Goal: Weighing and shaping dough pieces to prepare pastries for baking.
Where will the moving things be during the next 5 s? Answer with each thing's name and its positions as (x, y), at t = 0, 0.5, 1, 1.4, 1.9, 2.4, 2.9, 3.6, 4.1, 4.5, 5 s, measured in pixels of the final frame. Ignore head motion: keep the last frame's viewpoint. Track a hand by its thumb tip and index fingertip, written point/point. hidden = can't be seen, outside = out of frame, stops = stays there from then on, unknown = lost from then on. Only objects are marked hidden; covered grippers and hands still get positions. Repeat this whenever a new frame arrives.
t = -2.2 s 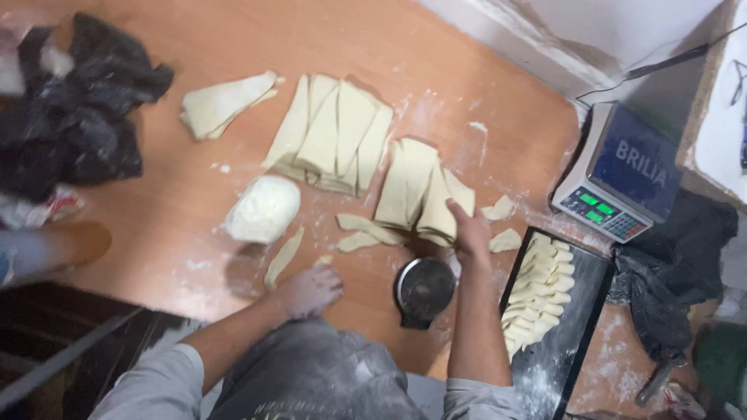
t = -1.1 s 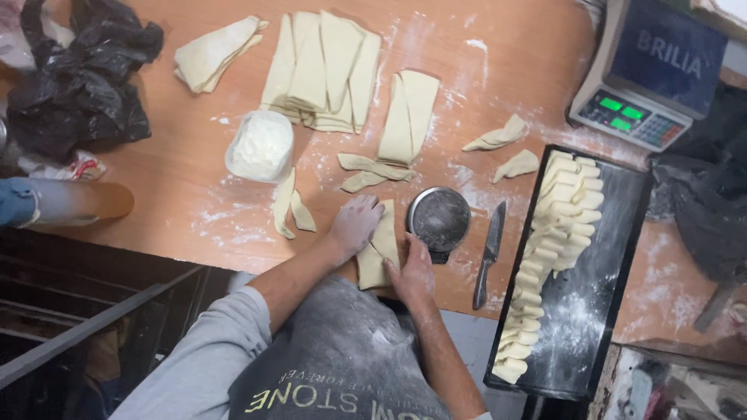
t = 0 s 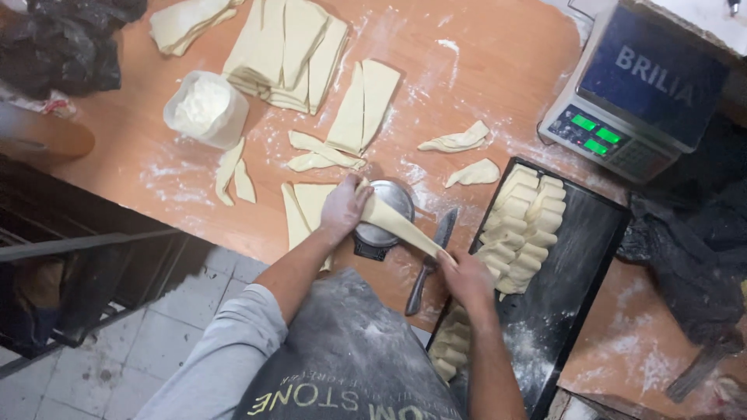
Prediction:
dough triangle: (394, 220) (383, 202) (388, 207) (388, 207) (388, 207) (387, 202) (419, 229) (517, 285) (515, 280) stops
long dough scrap strip: (228, 171) (228, 171) (228, 171) (239, 154) (223, 159) (228, 164) stops
left hand: (371, 188)/(359, 181) (365, 196)/(351, 188) (331, 199)/(327, 189) (244, 182)/(240, 174) (222, 198)/(218, 172) (341, 200)/(346, 187) (410, 229)/(410, 211) (527, 274)/(535, 266) (369, 220)/(374, 210) (274, 240)/(279, 230) (232, 189)/(216, 169)
right hand: (440, 253)/(446, 260) (422, 232)/(421, 223) (442, 263)/(443, 244) (395, 294)/(397, 282) (367, 289)/(373, 281) (396, 217)/(411, 215) (442, 251)/(445, 250) (507, 300)/(531, 303) (503, 282)/(521, 277) (365, 243)/(396, 249) (373, 253)/(390, 260)

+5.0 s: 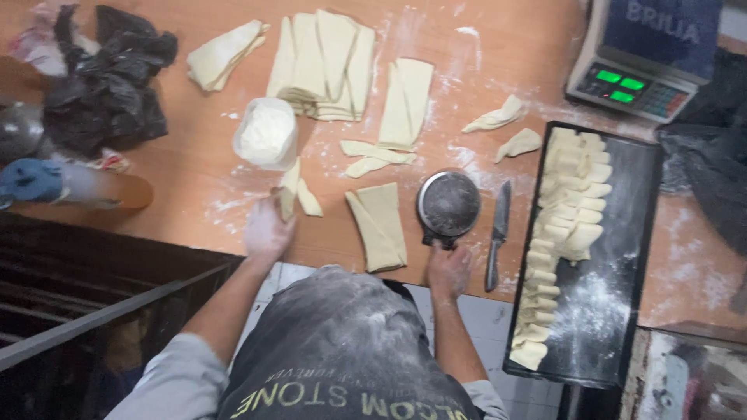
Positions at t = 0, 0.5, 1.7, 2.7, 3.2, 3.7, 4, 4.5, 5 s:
stack of dough triangles: (378, 226) (378, 226) (388, 241) (384, 231) stops
dough triangle: hidden hidden hidden (448, 221) (452, 198) (437, 203) stops
left hand: (297, 213)/(275, 198) (299, 213)/(284, 186) (395, 207)/(393, 200) (439, 162)/(422, 168) (433, 188)/(416, 170) (321, 251)/(311, 239) (334, 251)/(329, 240) (323, 256)/(322, 248) (353, 247)/(352, 239)
right hand: (438, 244)/(454, 248) (442, 261)/(452, 256) (409, 236)/(420, 213) (481, 255)/(474, 254) (478, 212)/(469, 216) (445, 278)/(449, 274) (401, 283)/(404, 275) (397, 292)/(400, 285) (472, 248)/(499, 236)

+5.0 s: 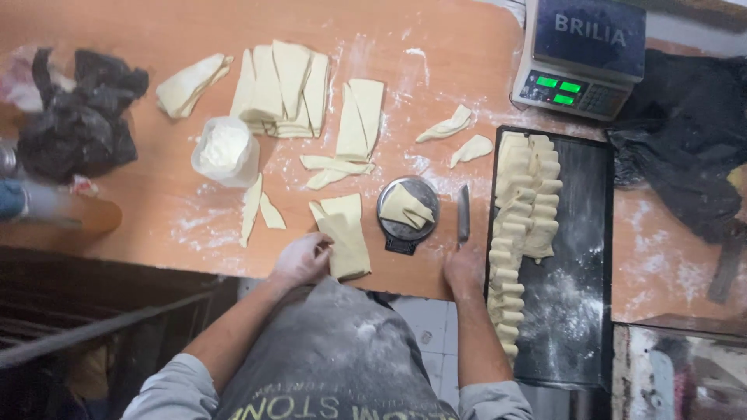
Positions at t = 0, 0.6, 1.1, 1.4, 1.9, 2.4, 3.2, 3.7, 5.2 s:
dough triangle: (405, 207) (432, 210) (426, 202) (426, 206) (426, 206) (426, 206) (428, 221) (502, 219) (575, 245)
kitchen knife: (463, 230) (412, 219) (400, 217) (405, 212) (477, 240) (482, 232) stops
small dough trimming: hidden hidden hidden (379, 186) (360, 261) (424, 270) (432, 254) stops
left hand: (329, 250)/(328, 244) (402, 212)/(415, 196) (400, 213)/(407, 198) (377, 189)/(377, 193) (365, 251)/(365, 263) (428, 274)/(417, 266) (406, 225)/(405, 216) (519, 230)/(505, 218) (547, 233)/(552, 217)
right hand: (449, 246)/(473, 232) (403, 232)/(412, 239) (388, 232)/(403, 234) (394, 233)/(403, 239) (463, 266)/(482, 257) (431, 278)/(428, 260) (443, 233)/(449, 226) (447, 248)/(442, 238) (553, 262)/(562, 261)

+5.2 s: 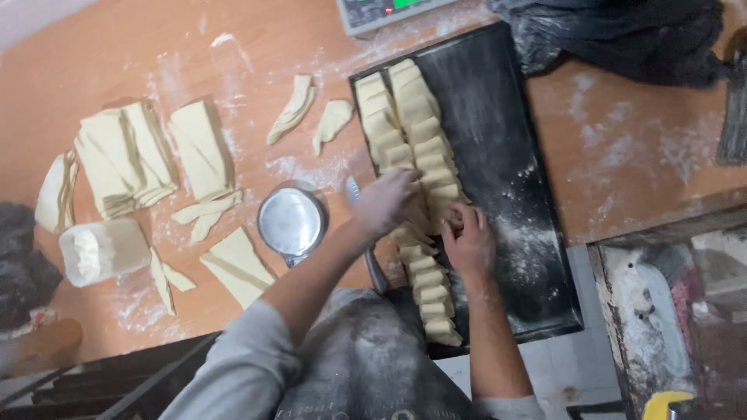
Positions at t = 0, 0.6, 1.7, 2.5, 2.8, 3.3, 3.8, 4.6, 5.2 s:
dough triangle: (441, 210) (417, 213) stops
dough triangle: hidden hidden (235, 257) (244, 226) (244, 226) (244, 226) (244, 226) (275, 227) (263, 231)
kitchen knife: (364, 237) (364, 237) (364, 237) (354, 227) (359, 229) (348, 232) (314, 236) (279, 244) (288, 241)
left hand: (417, 199)/(419, 174) (188, 289)/(186, 278) (199, 223)/(198, 211) (215, 253)/(218, 249) (161, 279)/(160, 269) outside outside (273, 237)/(268, 209) (273, 246)/(270, 233)
right hand: (446, 222)/(460, 215) (228, 243)/(224, 212) (270, 283)/(281, 276) (329, 217)/(356, 213) (352, 265)/(376, 247) (341, 265)/(367, 246) (309, 260)/(335, 247) (285, 268)/(299, 260) (287, 262)/(306, 259)

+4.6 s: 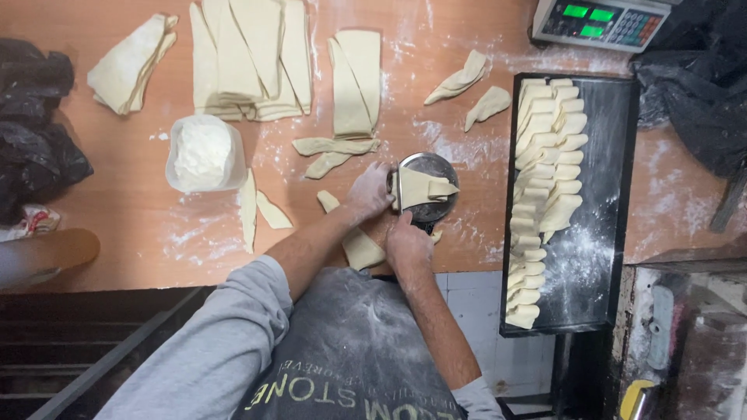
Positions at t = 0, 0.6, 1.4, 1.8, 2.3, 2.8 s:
kitchen knife: (399, 204) (403, 204) (494, 221) (489, 211) stops
small dough trimming: hidden (393, 196) (361, 245) (408, 257) (415, 251) (389, 254)
left hand: (391, 196)/(393, 167) (399, 205)/(394, 192) (375, 250)/(371, 246) (418, 261)/(410, 258) (421, 250)/(419, 252) (400, 257)/(393, 248)
right hand: (395, 229)/(407, 225) (392, 224)/(405, 225) (477, 241)/(498, 231) (429, 267)/(428, 244) (431, 255)/(428, 246) (425, 207)/(425, 184)

